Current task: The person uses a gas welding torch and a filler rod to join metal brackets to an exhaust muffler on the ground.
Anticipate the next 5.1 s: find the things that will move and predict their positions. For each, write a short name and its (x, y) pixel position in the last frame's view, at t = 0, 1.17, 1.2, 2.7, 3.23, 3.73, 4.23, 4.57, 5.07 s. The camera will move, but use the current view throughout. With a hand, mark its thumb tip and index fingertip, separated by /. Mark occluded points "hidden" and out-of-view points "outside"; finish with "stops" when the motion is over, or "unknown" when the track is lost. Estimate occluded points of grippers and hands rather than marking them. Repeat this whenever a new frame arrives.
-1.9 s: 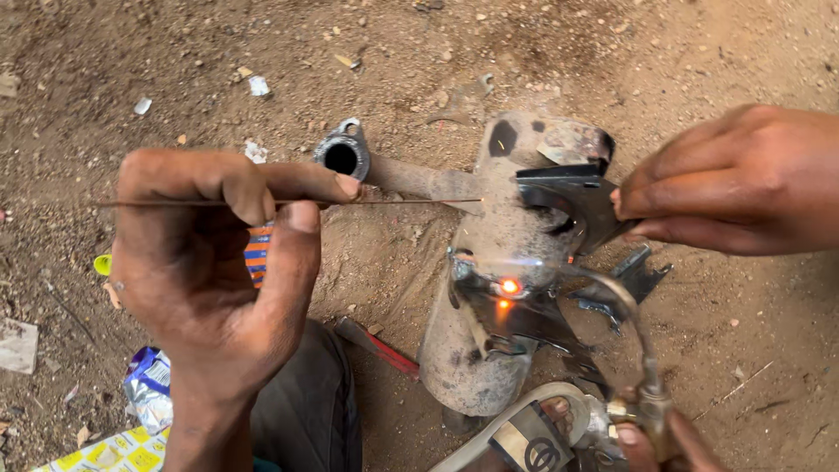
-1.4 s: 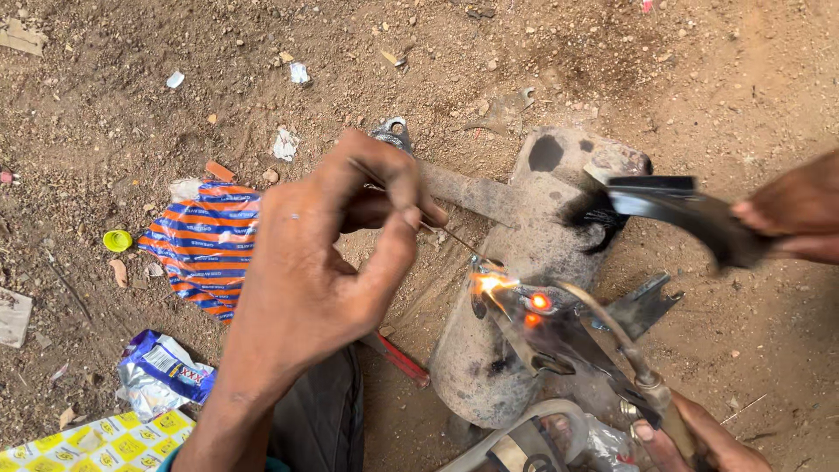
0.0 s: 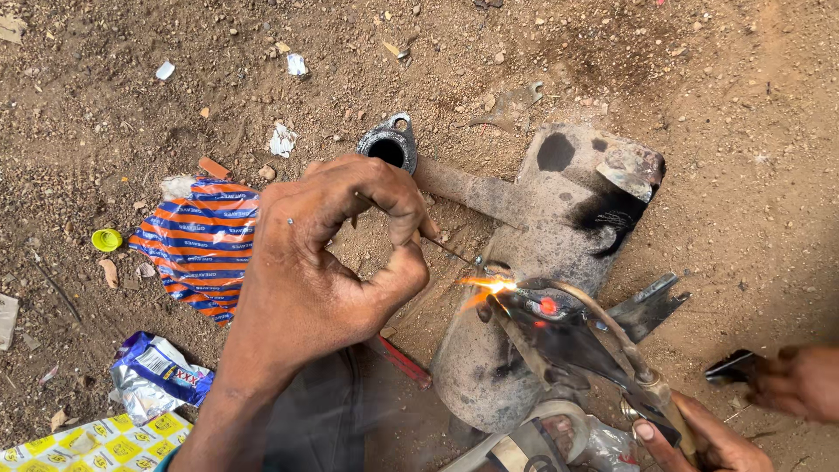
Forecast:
right hand: (648, 420)/(666, 391) (641, 425)/(657, 401) (641, 425)/(657, 402) (647, 424)/(662, 402) (656, 418)/(662, 395) (676, 406)/(677, 388) (749, 450)/(710, 419) (771, 461)/(727, 427) (696, 420)/(695, 399)

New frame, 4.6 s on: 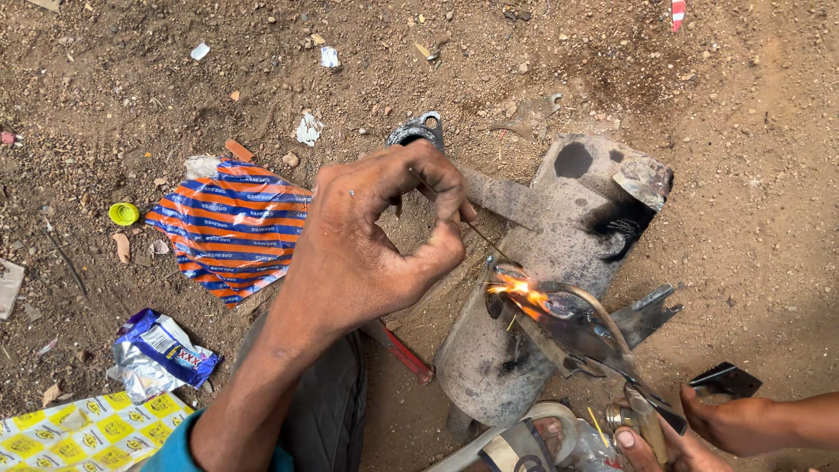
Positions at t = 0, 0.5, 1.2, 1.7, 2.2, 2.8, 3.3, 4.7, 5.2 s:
brass gas welding torch: (631, 375) (633, 370) (631, 368) (630, 366) (628, 367) (626, 365) (622, 362) stops
right hand: (736, 464)/(698, 431) (672, 422)/(672, 403) (630, 424)/(642, 401) (628, 428)/(643, 401) (627, 423)/(639, 397) (623, 423)/(633, 396) stops

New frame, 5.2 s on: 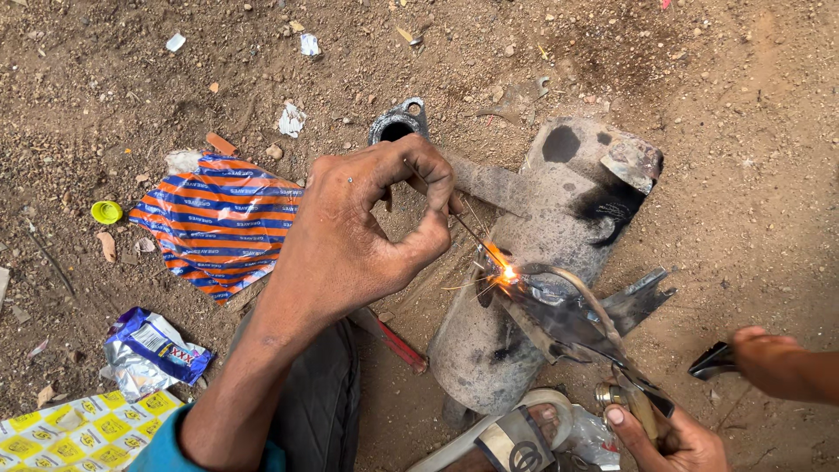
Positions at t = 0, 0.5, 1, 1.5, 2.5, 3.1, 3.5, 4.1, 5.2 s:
brass gas welding torch: (619, 354) (615, 350) (772, 354) outside (648, 315) (627, 309) (607, 303) (626, 308) (793, 433)
thin metal filler rod: (454, 215) (450, 215) (386, 146) (324, 54) (250, 218) (223, 224) (230, 263) outside outside
left hand: (440, 217)/(434, 200) (436, 212)/(436, 197) (331, 144)/(290, 145) (78, 188)/(95, 144) (136, 307)/(95, 332) (103, 314)/(69, 344) (113, 355)/(73, 402) unknown
right hand: (620, 412)/(628, 391) (616, 410)/(621, 383) (689, 410)/(700, 398) outside (635, 378)/(627, 380) (615, 370)/(614, 370) (596, 363)/(605, 362) (616, 352)/(612, 356) (733, 451)/(720, 453)

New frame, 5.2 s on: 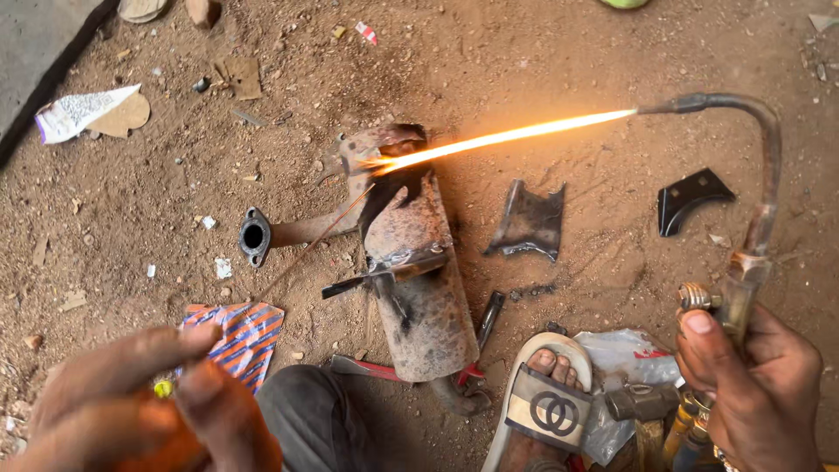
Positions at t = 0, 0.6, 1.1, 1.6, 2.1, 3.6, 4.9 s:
brass gas welding torch: (750, 260) (800, 267) (706, 267) (536, 296) (525, 308) (523, 317) (521, 317)
thin metal filler rod: (282, 275) (336, 321) (386, 307) (299, 213) (389, 194) (407, 190) (408, 189)
left hand: (208, 344)/(179, 359) (285, 401)/(271, 388) (355, 370)/(346, 386) (260, 221)/(226, 215) (351, 188)/(364, 187) (385, 190)/(390, 181) (389, 190)/(392, 183)
right hand: (698, 322)/(699, 331) (756, 321)/(736, 301) (678, 321)/(657, 313) (536, 337)/(530, 338) (522, 347)/(518, 346) (527, 355)/(519, 348) (524, 351)/(514, 357)

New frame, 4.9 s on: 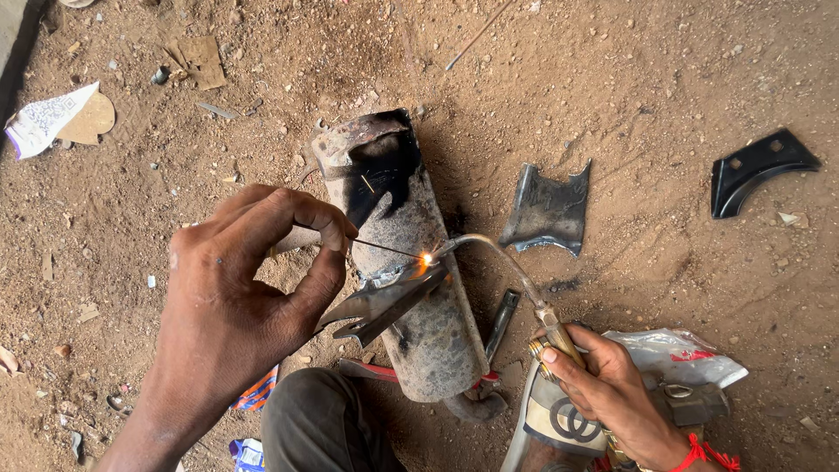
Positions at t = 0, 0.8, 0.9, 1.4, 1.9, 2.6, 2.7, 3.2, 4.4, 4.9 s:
thin metal filler rod: (358, 240) (361, 242) (361, 241) (364, 240) (365, 239) (365, 237) (365, 238) (367, 243) hidden (404, 357)
left hand: (334, 247)/(336, 238) (333, 246)/(336, 237) (331, 247)/(336, 239) (335, 249)/(336, 241) (337, 250)/(339, 239) (342, 250)/(348, 236) (342, 250)/(348, 236) (345, 252)/(351, 243) (331, 317)/(347, 299) (257, 445)/(251, 432)

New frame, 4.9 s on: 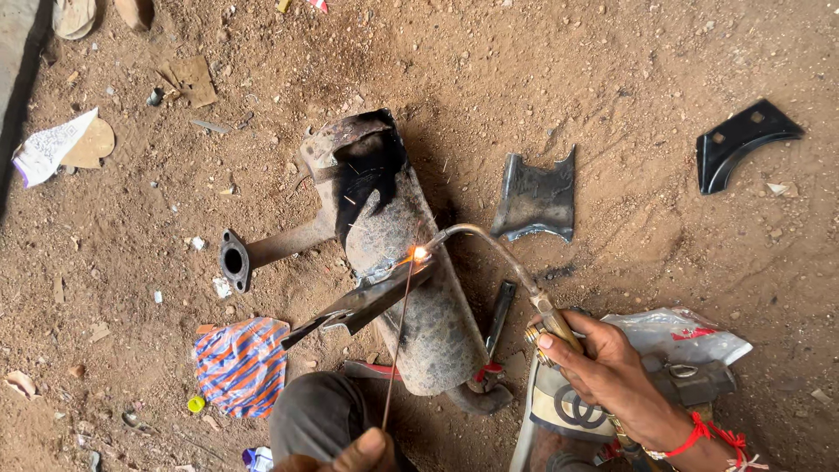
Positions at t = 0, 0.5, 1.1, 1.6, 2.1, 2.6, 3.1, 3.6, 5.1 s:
thin metal filler rod: (397, 347) (331, 283) (366, 278) (367, 278) (368, 279) (371, 281) (371, 281) (371, 279) (398, 292)
left hand: (257, 434)/(251, 420) (274, 315)/(271, 295) (327, 310)/(336, 285) (328, 310)/(340, 284) (328, 312)/(339, 284) (331, 316)/(341, 288) (333, 314)/(345, 290) (334, 317)/(347, 293) (386, 350)/(396, 318)

